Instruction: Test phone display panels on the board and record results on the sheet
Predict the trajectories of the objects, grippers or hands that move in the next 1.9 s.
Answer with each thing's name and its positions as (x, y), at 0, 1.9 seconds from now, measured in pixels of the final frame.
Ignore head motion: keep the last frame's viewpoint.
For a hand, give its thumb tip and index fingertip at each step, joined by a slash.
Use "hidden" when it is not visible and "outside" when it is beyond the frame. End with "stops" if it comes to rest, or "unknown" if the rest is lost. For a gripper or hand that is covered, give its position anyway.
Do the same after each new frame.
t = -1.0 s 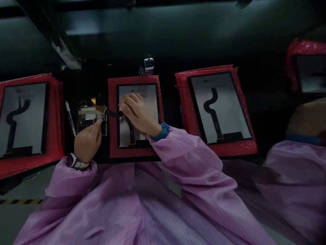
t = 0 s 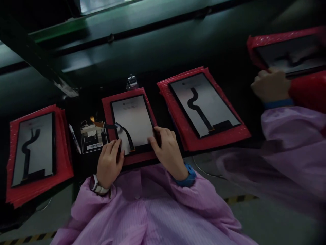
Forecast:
display panel with black ribbon cable: (133, 124) (108, 117)
right hand: (151, 137)/(152, 129) (123, 153)/(128, 126)

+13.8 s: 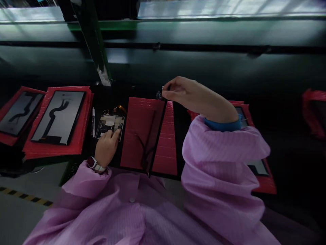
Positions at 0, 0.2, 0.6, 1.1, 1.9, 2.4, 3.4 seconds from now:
display panel with black ribbon cable: (157, 136) (158, 137) (161, 136) (169, 139) (150, 131) stops
orange flex connector cable: (121, 109) (121, 109) (121, 109) (121, 109) (129, 112) (130, 117) hidden
left hand: (116, 136)/(119, 130) (116, 137)/(121, 130) (116, 139)/(121, 130) (128, 149)/(131, 141) (124, 114)/(131, 110) (131, 115)/(131, 115) (129, 119)/(126, 124)
right hand: (160, 94)/(161, 93) (161, 94)/(163, 93) (164, 94)/(164, 92) (186, 104)/(181, 94) (158, 108)/(157, 112) (131, 123)/(139, 127) (129, 122)/(132, 124)

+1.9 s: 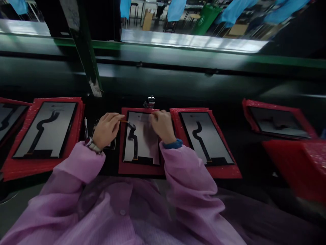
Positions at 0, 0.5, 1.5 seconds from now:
left hand: (119, 123)/(125, 118) (125, 124)/(124, 124) (124, 127)/(120, 132)
right hand: (148, 116)/(147, 120) (125, 131)/(133, 134) (123, 131)/(126, 132)

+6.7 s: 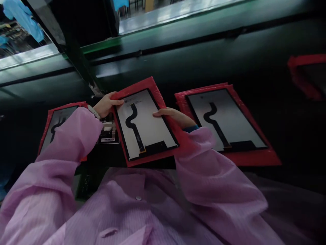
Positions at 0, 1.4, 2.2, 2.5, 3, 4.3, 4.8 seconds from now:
display panel with black ribbon cable: (145, 125) (139, 129) stops
red bubble-wrap sleeve: (149, 123) (141, 128) stops
orange flex connector cable: hidden (108, 100) (126, 112) (128, 120) (129, 123) (130, 126) (131, 126)
left hand: (125, 102)/(124, 97) (109, 104)/(105, 101) (122, 114)/(126, 109) (125, 120)/(129, 120) (127, 122)/(128, 125) (128, 124)/(129, 127) (128, 125)/(129, 128)

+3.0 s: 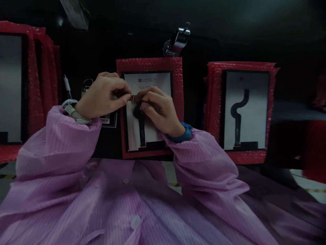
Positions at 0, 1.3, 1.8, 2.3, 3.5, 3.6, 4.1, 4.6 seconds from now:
orange flex connector cable: (131, 97) (131, 102) (132, 103) (132, 103) (128, 100) (126, 97) (105, 93) (105, 93)
left hand: (130, 97)/(129, 101) (130, 101)/(130, 105) (130, 101)/(130, 106) (132, 102)/(130, 105) (136, 101)/(131, 105) (136, 95)/(130, 96) (102, 122)/(108, 110) (101, 125)/(110, 112)
right hand: (142, 105)/(144, 112) (141, 106)/(143, 113) (141, 106)/(143, 113) (140, 105)/(142, 113) (136, 104)/(137, 110) (136, 103)/(136, 108) (151, 89)/(145, 91) (172, 125)/(171, 116)

